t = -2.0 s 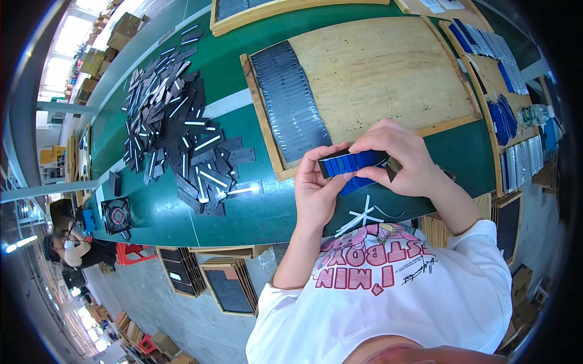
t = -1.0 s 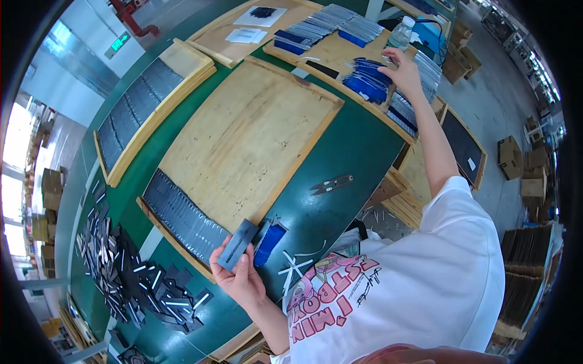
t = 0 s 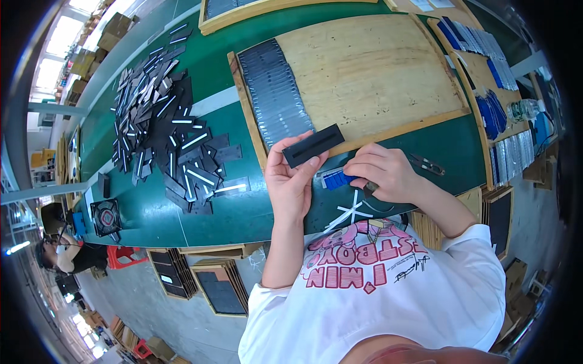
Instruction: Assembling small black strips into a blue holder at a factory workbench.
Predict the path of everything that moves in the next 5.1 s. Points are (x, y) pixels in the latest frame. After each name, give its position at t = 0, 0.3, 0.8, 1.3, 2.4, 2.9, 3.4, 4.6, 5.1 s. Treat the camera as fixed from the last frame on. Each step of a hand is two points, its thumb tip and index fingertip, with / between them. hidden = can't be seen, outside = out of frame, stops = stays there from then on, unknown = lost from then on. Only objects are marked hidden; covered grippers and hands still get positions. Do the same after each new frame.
blue solar cell strip: (346, 177) (349, 178) (335, 155) (335, 155) (333, 155) (330, 156) (462, 82) hidden hidden
black backing board: (313, 146) (313, 145) (330, 150) (331, 151) (331, 154) (329, 154) (318, 154) (319, 149) (326, 150)
small blade with greenish grip: (371, 187) (382, 179) (374, 158) (370, 164) (372, 158) (369, 161) hidden (370, 187) (389, 170)
left hand: (316, 159)/(297, 138) (317, 159)/(298, 138) (331, 165)/(312, 141) (331, 166)/(314, 141) (331, 169)/(315, 143) (330, 170)/(314, 144) (319, 170)/(300, 147) (320, 163)/(303, 142) (327, 167)/(312, 142)
right hand: (357, 182)/(351, 171) (360, 183)/(355, 167) (347, 166)/(342, 141) (350, 162)/(343, 143) (340, 167)/(340, 143) (339, 168)/(339, 144) (463, 98)/(474, 83) (355, 184)/(351, 171) (359, 180)/(359, 156)

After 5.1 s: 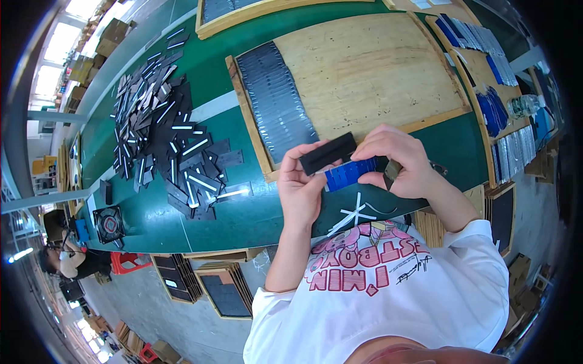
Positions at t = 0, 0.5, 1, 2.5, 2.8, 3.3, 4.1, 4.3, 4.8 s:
blue solar cell strip: (351, 173) (343, 160) (337, 161) (331, 154) (331, 157) (340, 152) (344, 154) (345, 163) hidden
black backing board: (328, 153) (337, 155) (336, 158) (331, 153) (331, 156) (340, 151) (344, 153) (345, 161) (302, 146)
small blade with greenish grip: (392, 172) (379, 166) (374, 166) (379, 140) (374, 143) (377, 133) (404, 123) (407, 138) (323, 148)
left hand: (330, 170)/(314, 145) (339, 171)/(321, 146) (337, 173)/(321, 148) (329, 166)/(307, 145) (327, 164)/(305, 147) (318, 162)/(311, 142) (310, 164)/(304, 156) (310, 169)/(312, 163) (235, 207)/(231, 186)
right hand: (362, 182)/(362, 159) (353, 171)/(352, 148) (347, 169)/(346, 147) (356, 157)/(353, 123) (351, 157)/(347, 126) (351, 153)/(350, 116) (371, 133)/(367, 113) (372, 163)/(362, 128) (324, 154)/(299, 131)

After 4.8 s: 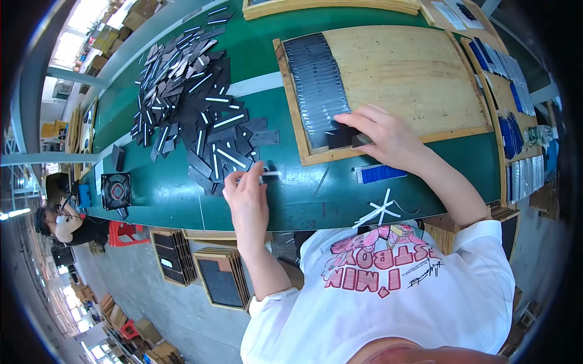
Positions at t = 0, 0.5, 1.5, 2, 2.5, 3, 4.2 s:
blue solar cell strip: hidden hidden hidden (380, 174) (383, 173) (382, 158) (375, 157)
black backing board: (342, 135) (328, 140) hidden hidden hidden hidden hidden
black backing board: (263, 174) (275, 176) (324, 155) (346, 152) (346, 145) (374, 154) (374, 154)
small blade with greenish grip: (362, 140) (352, 136) (402, 205) (401, 184) (406, 183) (417, 165) (409, 164)
white adhesive liner strip: (265, 174) (276, 178) (359, 209) stops
left hand: (261, 187)/(261, 165) (273, 184)/(272, 165) (323, 163)/(305, 137) (347, 165)/(329, 137) (348, 160)/(331, 136) (372, 170)/(359, 143) (371, 169)/(358, 143)
right hand: (360, 146)/(343, 119) (345, 147)/(333, 118) (386, 202)/(384, 194) (389, 182)/(389, 165) (391, 181)/(392, 165) (391, 171)/(395, 145) (385, 165)/(387, 140)

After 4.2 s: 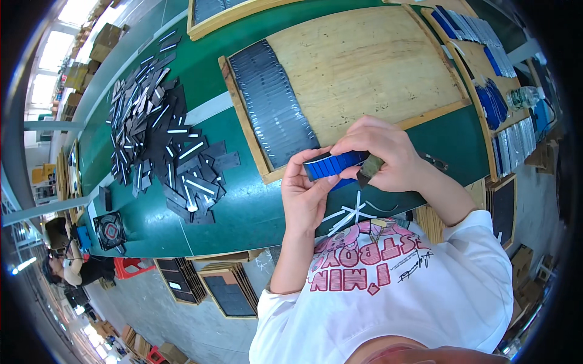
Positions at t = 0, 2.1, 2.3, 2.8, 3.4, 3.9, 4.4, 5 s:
blue solar cell strip: (334, 165) (334, 165) (335, 163) (332, 157) (328, 162) (341, 162) (338, 156) (366, 191)
black backing board: (332, 162) (334, 163) (334, 161) (332, 155) (327, 161) (341, 159) (338, 155) (364, 191)
small blade with greenish grip: (370, 168) hidden (372, 166) (377, 152) (370, 147) (360, 140) (387, 124) (383, 162)
left hand: (334, 176)/(317, 152) (336, 177)/(316, 152) (334, 179)/(315, 152) (331, 173)/(311, 151) (324, 167)/(298, 153) (321, 165)/(314, 147) (312, 166)/(303, 150) (333, 180)/(341, 171)

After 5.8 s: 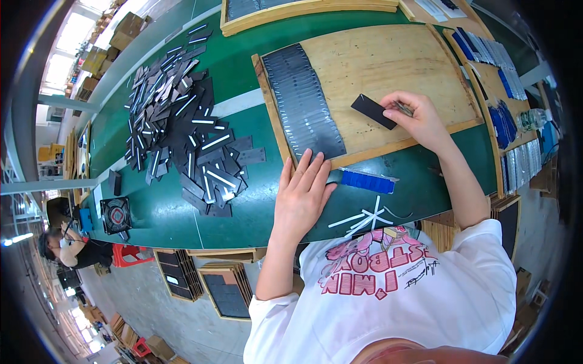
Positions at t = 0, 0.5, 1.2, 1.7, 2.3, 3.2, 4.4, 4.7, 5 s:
black backing board: (374, 111) (363, 129) (327, 155) stops
small blade with greenish grip: (404, 108) (388, 121) (370, 130) (382, 194) (391, 157) (360, 153) (350, 137) (348, 125) (342, 121)
left hand: (331, 186)/(327, 163) (328, 179)/(323, 156) (331, 179)/(322, 153) (327, 188)/(325, 168) (325, 184)/(320, 155) (331, 177)/(320, 149) (316, 151)/(310, 117) (315, 147)/(308, 116) (316, 145)/(309, 115)
right hand: (387, 114)/(384, 107) (375, 131)/(371, 124) (362, 138)/(356, 128) (378, 206)/(373, 172) (378, 150)/(377, 139) (351, 157)/(348, 142) (344, 147)/(339, 128) (342, 141)/(335, 120) (337, 133)/(331, 113)

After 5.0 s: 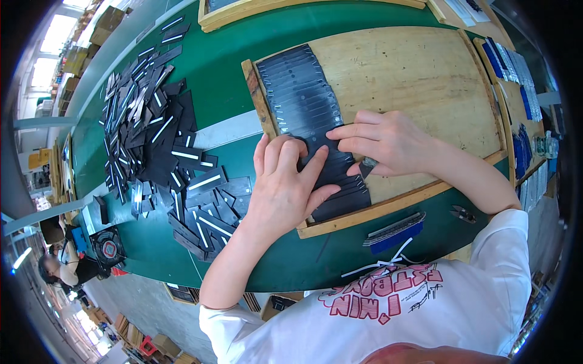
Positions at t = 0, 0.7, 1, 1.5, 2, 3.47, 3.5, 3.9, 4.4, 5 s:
small blade with greenish grip: (367, 167) (355, 144) (356, 144) (346, 119) (344, 117) (361, 79) (366, 82) (406, 99) stops
left hand: (330, 189)/(322, 150) (323, 169)/(312, 131) (318, 153)/(304, 110) (317, 147)/(301, 108) (311, 125)/(293, 88) (306, 126)/(292, 86) (306, 139)/(295, 97) (341, 246)/(342, 208) (343, 238)/(337, 208) (333, 230)/(331, 191)
right hand: (355, 172)/(349, 148) (344, 153)/(339, 125) (344, 154)/(339, 127) (333, 134)/(326, 103) (331, 134)/(325, 104) (338, 91)/(339, 64) (349, 94)/(349, 68) (371, 156)/(357, 123) (347, 184)/(320, 160) (368, 136)/(355, 107)

